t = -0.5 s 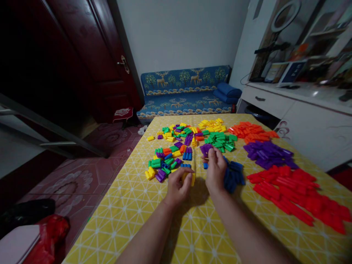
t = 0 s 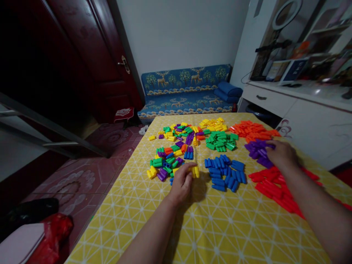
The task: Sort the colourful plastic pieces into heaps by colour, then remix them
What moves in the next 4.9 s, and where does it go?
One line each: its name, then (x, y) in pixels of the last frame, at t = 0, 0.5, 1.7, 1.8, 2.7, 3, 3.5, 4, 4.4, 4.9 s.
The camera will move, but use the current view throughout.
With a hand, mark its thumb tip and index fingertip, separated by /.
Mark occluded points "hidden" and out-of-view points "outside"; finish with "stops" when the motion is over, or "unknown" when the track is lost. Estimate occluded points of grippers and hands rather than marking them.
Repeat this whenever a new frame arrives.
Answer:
left hand: (192, 173)/(197, 166) (195, 171)/(192, 162) (197, 173)/(198, 167) (197, 173)/(198, 167) (192, 169)/(196, 170) (192, 169)/(196, 171) (193, 169)/(197, 171) (193, 170)/(197, 171) (188, 170)/(192, 171) (181, 170)/(182, 158)
right hand: (263, 145)/(264, 147) (200, 170)/(197, 161) (202, 173)/(199, 169) (201, 173)/(199, 169) (205, 138)/(205, 133) (197, 133)/(198, 127) (190, 131)/(191, 129) (175, 136)/(174, 140) (192, 149)/(185, 150) (192, 179)/(189, 160)

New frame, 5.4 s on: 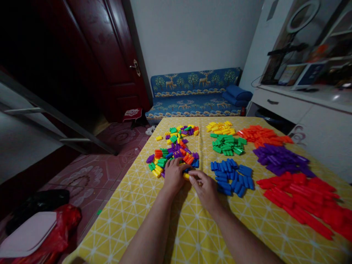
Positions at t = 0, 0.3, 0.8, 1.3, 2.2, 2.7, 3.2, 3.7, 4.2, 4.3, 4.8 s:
orange plastic piece: hidden (188, 155) (188, 155) (188, 155) (200, 172) (219, 160) hidden hidden hidden hidden hidden
orange plastic piece: (158, 154) (158, 154) (158, 154) (158, 154) (158, 154) (158, 154) (158, 154) (158, 154) (160, 154) (160, 154) (189, 163)
left hand: (186, 171)/(191, 165) (181, 168)/(188, 161) (191, 167)/(192, 160) (193, 166)/(194, 159) (196, 169)/(196, 176) (192, 168)/(195, 173) (193, 167)/(195, 171) (177, 161)/(175, 153) (163, 156)/(163, 153) (163, 156)/(163, 153) (188, 165)/(188, 168)
right hand: (191, 177)/(188, 174) (196, 172)/(194, 170) (196, 171)/(193, 170) (196, 172)/(193, 171) (198, 172)/(198, 166) (219, 160)/(223, 155) unknown

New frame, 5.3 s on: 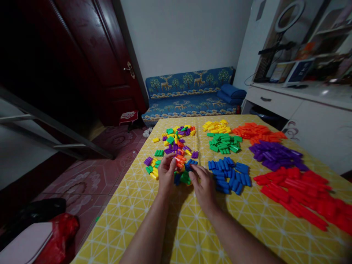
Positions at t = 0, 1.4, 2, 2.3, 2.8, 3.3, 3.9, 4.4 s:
left hand: (177, 159)/(176, 156) (198, 180)/(201, 173) (188, 175)/(191, 170) (182, 174)/(185, 169) (187, 172)/(189, 169) (193, 176)/(191, 168) (189, 171)/(192, 169) (164, 167)/(165, 157)

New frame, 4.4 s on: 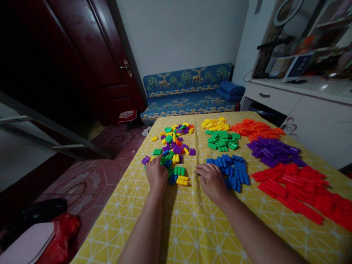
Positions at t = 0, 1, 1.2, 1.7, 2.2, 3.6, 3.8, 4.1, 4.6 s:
green plastic piece: (179, 171) (212, 140) hidden hidden hidden hidden hidden hidden hidden
bunch of yellow plastic pieces: hidden hidden hidden hidden (188, 173) (198, 162) (198, 162) (201, 159) (220, 124)
bunch of yellow plastic pieces: hidden hidden hidden hidden hidden (181, 165) (187, 168) (189, 166) (191, 167)
left hand: (162, 166)/(163, 155) (192, 171)/(196, 169) (186, 167)/(189, 162) (184, 166)/(187, 162) (181, 168)/(187, 163) (185, 164)/(186, 159) (190, 164)/(190, 160) (195, 167)/(193, 162) (196, 168)/(194, 163)
right hand: (202, 175)/(192, 172) (212, 145)/(211, 138) (210, 149)/(211, 137) (193, 174)/(191, 162) (195, 180)/(186, 166) (201, 163)/(200, 158) (198, 165)/(197, 162) (203, 161)/(204, 156) (217, 127)/(217, 123)

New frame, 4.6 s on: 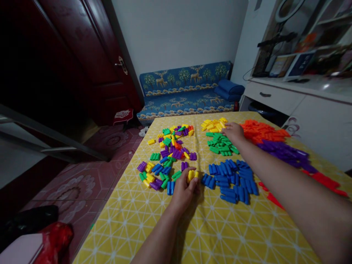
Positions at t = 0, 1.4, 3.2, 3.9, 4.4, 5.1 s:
bunch of yellow plastic pieces: (193, 175) (202, 162) hidden hidden hidden hidden
left hand: (198, 177)/(196, 170) (197, 177)/(190, 163) unknown
right hand: (219, 129)/(219, 125) (204, 160)/(205, 156) (190, 183)/(188, 172) (185, 188)/(186, 167) (185, 183)/(187, 166) (190, 182)/(191, 167)

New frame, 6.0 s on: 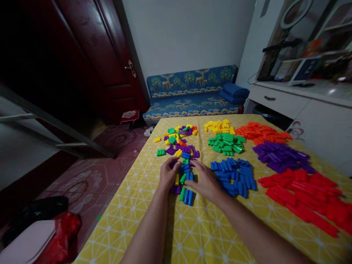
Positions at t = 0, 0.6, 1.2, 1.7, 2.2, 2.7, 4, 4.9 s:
bunch of blue plastic pieces: (186, 170) (186, 177) (186, 180) (213, 164) hidden hidden hidden hidden
blue plastic piece: hidden hidden hidden (206, 179) (206, 179) hidden (198, 177) (215, 162)
left hand: (180, 161)/(179, 158) (170, 156)/(177, 158) (171, 157)/(177, 158) (175, 157)/(179, 158) (177, 158)/(180, 159) (178, 158)/(181, 159) (186, 180)/(192, 172) (184, 166)/(183, 173)
right hand: (188, 179)/(190, 160) (185, 180)/(183, 174) (184, 183)/(180, 172) (212, 166)/(209, 157) (227, 162)/(225, 164) (194, 185)/(190, 170) (197, 180)/(192, 171) (213, 162)/(213, 158)

